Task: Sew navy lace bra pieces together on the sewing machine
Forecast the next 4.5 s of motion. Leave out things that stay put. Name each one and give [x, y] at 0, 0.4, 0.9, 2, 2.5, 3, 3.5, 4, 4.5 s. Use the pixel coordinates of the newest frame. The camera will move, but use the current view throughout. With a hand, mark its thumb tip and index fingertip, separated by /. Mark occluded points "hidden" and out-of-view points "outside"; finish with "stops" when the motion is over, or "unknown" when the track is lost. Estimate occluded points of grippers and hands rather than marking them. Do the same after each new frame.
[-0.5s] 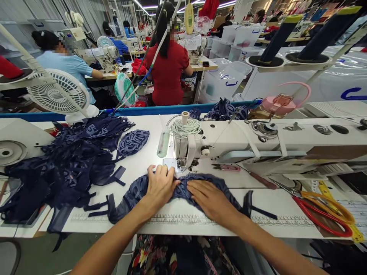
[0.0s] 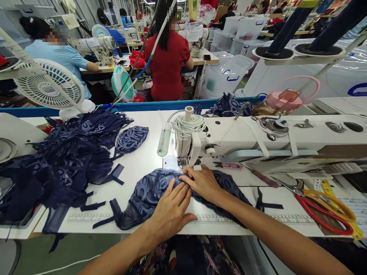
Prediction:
navy lace bra with straps: [185, 188] [184, 185] [185, 185] [185, 187] [186, 184] [191, 191] [189, 186] stops
small thread snips: [226, 165] [226, 165] [226, 165] [226, 165] [226, 165] [226, 165] [225, 163] [194, 184] [193, 185]
left hand: [199, 217]/[195, 192] [197, 218]/[193, 192] [199, 214]/[193, 189] [184, 194]/[187, 184] [181, 181]/[182, 173] [189, 184]/[188, 185] [184, 180]/[184, 182] [186, 180]/[186, 182] [186, 182]/[185, 184]
right hand: [182, 173]/[185, 175] [185, 169]/[187, 171] [188, 172]/[192, 174] [193, 186]/[186, 180] [199, 178]/[192, 173] [206, 179]/[202, 177] [231, 167]/[228, 166] [192, 186]/[200, 195] [192, 187]/[201, 195]

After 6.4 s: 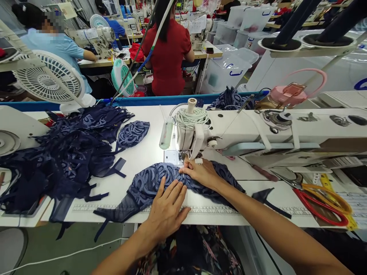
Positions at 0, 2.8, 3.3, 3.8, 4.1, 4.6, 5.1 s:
navy lace bra cup: [133, 134] [133, 134] [133, 134] [133, 134] [133, 134] [136, 132] [117, 128]
left hand: [188, 206]/[188, 188] outside/[133, 262] [118, 163]/[121, 165] [119, 154]/[123, 156] [101, 166]/[106, 168] [136, 141]/[137, 140] [118, 121]/[120, 124]
right hand: [180, 169]/[187, 171] [157, 202]/[150, 206] [160, 194]/[155, 205] [161, 193]/[160, 206] [161, 194]/[159, 207] [161, 193]/[161, 205] [163, 191]/[161, 204]

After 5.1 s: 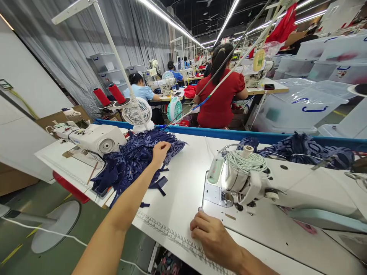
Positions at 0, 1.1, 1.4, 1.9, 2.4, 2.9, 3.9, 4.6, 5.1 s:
navy lace bra cup: [166, 149] [189, 226] [195, 222] [196, 225] [200, 217] [202, 220] [203, 223] [202, 221] [200, 219]
left hand: [170, 145]/[171, 147] [191, 208]/[187, 194] [201, 200]/[198, 204] [204, 198]/[198, 202] [202, 199]/[198, 203] [200, 201]/[198, 205] [200, 203]/[198, 208] [209, 203]/[204, 205] [201, 197]/[196, 199]
right hand: [200, 227]/[196, 240] [199, 211]/[195, 205] [213, 220]/[219, 223] [219, 227]/[227, 236] [211, 219]/[220, 225] [211, 221]/[220, 229] [212, 220]/[219, 228] [234, 219]/[226, 216] [227, 218]/[224, 208]

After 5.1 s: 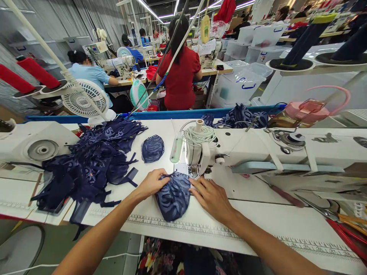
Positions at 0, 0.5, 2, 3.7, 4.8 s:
navy lace bra cup: [173, 196] [162, 184] [170, 166] [172, 168] [170, 165]
left hand: [170, 177]/[167, 180] [163, 203]/[167, 188] [184, 179]/[187, 171] [180, 184]/[188, 181] [181, 180]/[185, 182]
right hand: [193, 188]/[191, 180] [179, 197]/[175, 198] [194, 191]/[188, 183] [224, 176]/[225, 180] [197, 185]/[190, 181]

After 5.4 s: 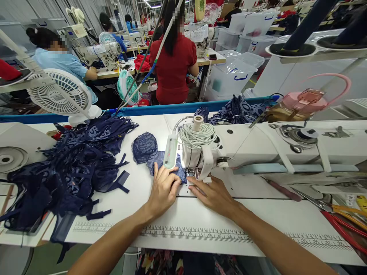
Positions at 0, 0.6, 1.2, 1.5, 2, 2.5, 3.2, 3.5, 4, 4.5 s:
navy lace bra cup: [165, 165] [165, 166] [164, 165] [164, 166] [165, 165] [164, 165] [164, 166] [164, 165] [164, 159] [163, 157]
left hand: [177, 179]/[179, 184] [179, 178]/[179, 184] [179, 178]/[180, 184] [179, 179]/[181, 183] [176, 184]/[186, 183] [174, 184]/[183, 182] [174, 184]/[185, 182] [176, 185]/[183, 182] [174, 178]/[184, 177] [169, 180]/[183, 175]
right hand: [192, 186]/[187, 179] [192, 188]/[187, 185] [194, 189]/[188, 185] [195, 186]/[189, 182] [196, 185]/[187, 181] [197, 184]/[186, 180] [198, 184]/[187, 179] [201, 181]/[193, 180] [202, 180]/[199, 183] [207, 182]/[200, 183]

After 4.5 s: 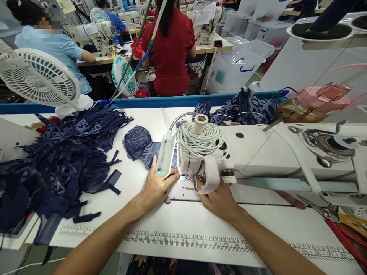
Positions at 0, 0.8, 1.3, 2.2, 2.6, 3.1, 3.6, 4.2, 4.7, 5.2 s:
navy lace bra cup: [158, 157] [159, 156] [160, 157] [158, 157] [156, 188] [161, 207] [150, 230] [114, 238] [166, 244] [170, 244]
navy lace bra cup: [138, 142] [138, 142] [138, 142] [138, 142] [138, 142] [138, 142] [138, 142] [130, 170] [161, 195] [163, 194]
left hand: [164, 182]/[180, 177] [164, 177]/[178, 176] [162, 180]/[179, 179] [164, 171]/[169, 174] [156, 197]/[164, 199] [156, 208]/[162, 208] [142, 212]/[144, 215] [109, 212]/[114, 212] [165, 212]/[167, 214] [170, 210]/[170, 214]
right hand: [205, 186]/[197, 187] [209, 181]/[201, 182] [207, 183]/[201, 186] [199, 182]/[200, 190] [189, 202]/[175, 199] [163, 211]/[163, 212] [149, 207]/[152, 212] [121, 186]/[120, 187] [171, 212]/[171, 210] [174, 212]/[175, 210]

